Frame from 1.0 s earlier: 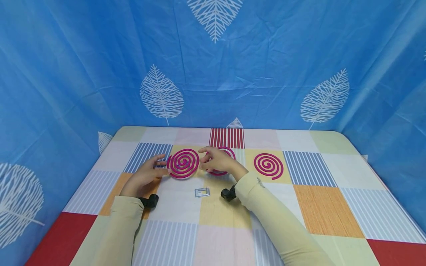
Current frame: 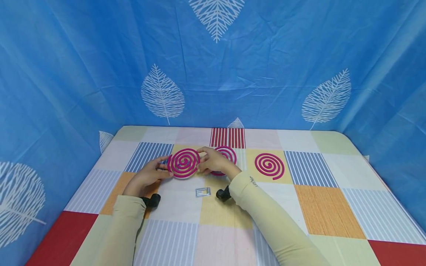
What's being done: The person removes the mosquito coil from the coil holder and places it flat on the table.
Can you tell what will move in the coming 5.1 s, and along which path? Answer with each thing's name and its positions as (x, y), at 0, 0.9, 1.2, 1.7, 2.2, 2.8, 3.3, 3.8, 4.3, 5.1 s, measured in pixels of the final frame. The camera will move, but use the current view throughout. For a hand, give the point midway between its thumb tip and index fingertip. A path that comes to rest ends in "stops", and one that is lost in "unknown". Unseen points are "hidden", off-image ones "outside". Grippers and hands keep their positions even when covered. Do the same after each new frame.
pink spiral mosquito coil: (184, 163) (183, 162) (183, 161) (183, 159) (184, 155) (187, 152) (190, 151) (195, 151) (199, 151) (208, 154)
left hand: (172, 166) (171, 164) (170, 163) (170, 162) (171, 158) (173, 153) (176, 153) (180, 153) (184, 152) (194, 154)
right hand: (197, 160) (197, 158) (197, 157) (198, 156) (199, 152) (202, 149) (207, 149) (212, 149) (216, 150) (226, 153)

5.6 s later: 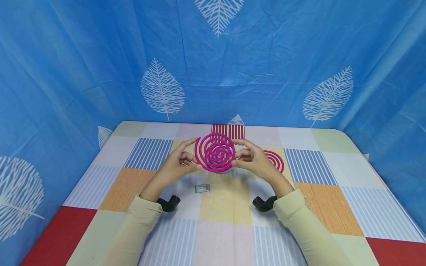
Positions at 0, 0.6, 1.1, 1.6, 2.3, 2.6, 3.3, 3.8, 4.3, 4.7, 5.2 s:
pink spiral mosquito coil: (215, 153) (223, 157) (229, 157) (236, 158) (248, 158) (252, 158) (259, 159) (267, 159) (275, 160) (282, 160) (290, 160)
left hand: (200, 152) (208, 155) (215, 157) (221, 157) (233, 158) (236, 158) (243, 160) (252, 160) (261, 160) (269, 160) (276, 160)
right hand: (232, 153) (240, 155) (246, 157) (254, 158) (265, 158) (269, 158) (277, 158) (286, 158) (294, 159) (301, 161) (308, 162)

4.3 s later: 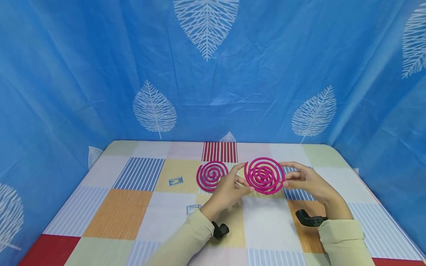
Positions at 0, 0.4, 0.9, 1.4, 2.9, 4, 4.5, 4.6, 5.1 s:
pink spiral mosquito coil: (265, 175) (272, 175) (280, 175) (286, 175) (296, 175) (297, 177) (297, 180) stops
left hand: (251, 176) (259, 176) (266, 175) (273, 175) (284, 177) (287, 183) stops
right hand: (284, 174) (290, 175) (297, 176) (302, 178) (313, 179) (312, 181) (315, 183) (315, 184) (318, 184)

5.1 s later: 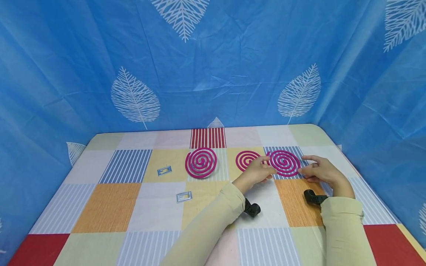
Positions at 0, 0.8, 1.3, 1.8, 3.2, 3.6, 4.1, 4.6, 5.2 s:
left hand: (276, 165) (274, 160) (273, 160) (270, 158) (247, 151) (241, 149) (228, 143) (219, 142) (207, 139)
right hand: (304, 165) (300, 153) (296, 149) (296, 144) (280, 145) (275, 147) (272, 150) (265, 152) (256, 156)

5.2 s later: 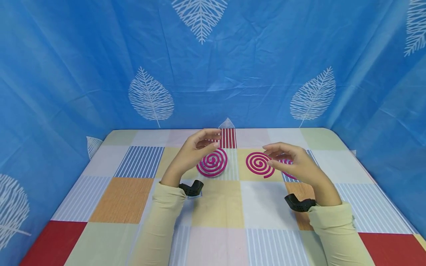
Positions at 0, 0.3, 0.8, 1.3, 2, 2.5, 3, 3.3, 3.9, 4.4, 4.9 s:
left hand: (220, 139) (216, 142) (210, 145) (204, 147) (201, 149) (199, 150) (199, 153) (199, 155) (198, 157) stops
right hand: (268, 157) (263, 159) (256, 160) (250, 160) (244, 159) (240, 159) (235, 158) (232, 158) (230, 155) (227, 155) (225, 157)

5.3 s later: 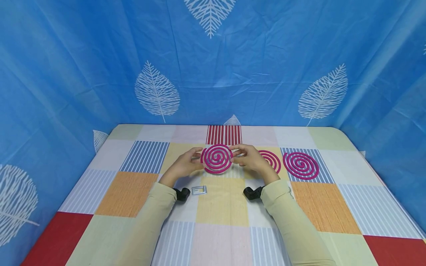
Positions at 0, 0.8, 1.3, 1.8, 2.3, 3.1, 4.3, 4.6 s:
pink spiral mosquito coil: (217, 160) (216, 159) (216, 159) (216, 158) (216, 156) (217, 152) (221, 147) (223, 146)
left hand: (205, 157) (204, 161) (205, 160) (205, 159) (204, 157) (203, 152) (207, 146) (209, 146)
right hand: (231, 155) (231, 156) (232, 157) (232, 157) (231, 156) (233, 151) (239, 146) (242, 146)

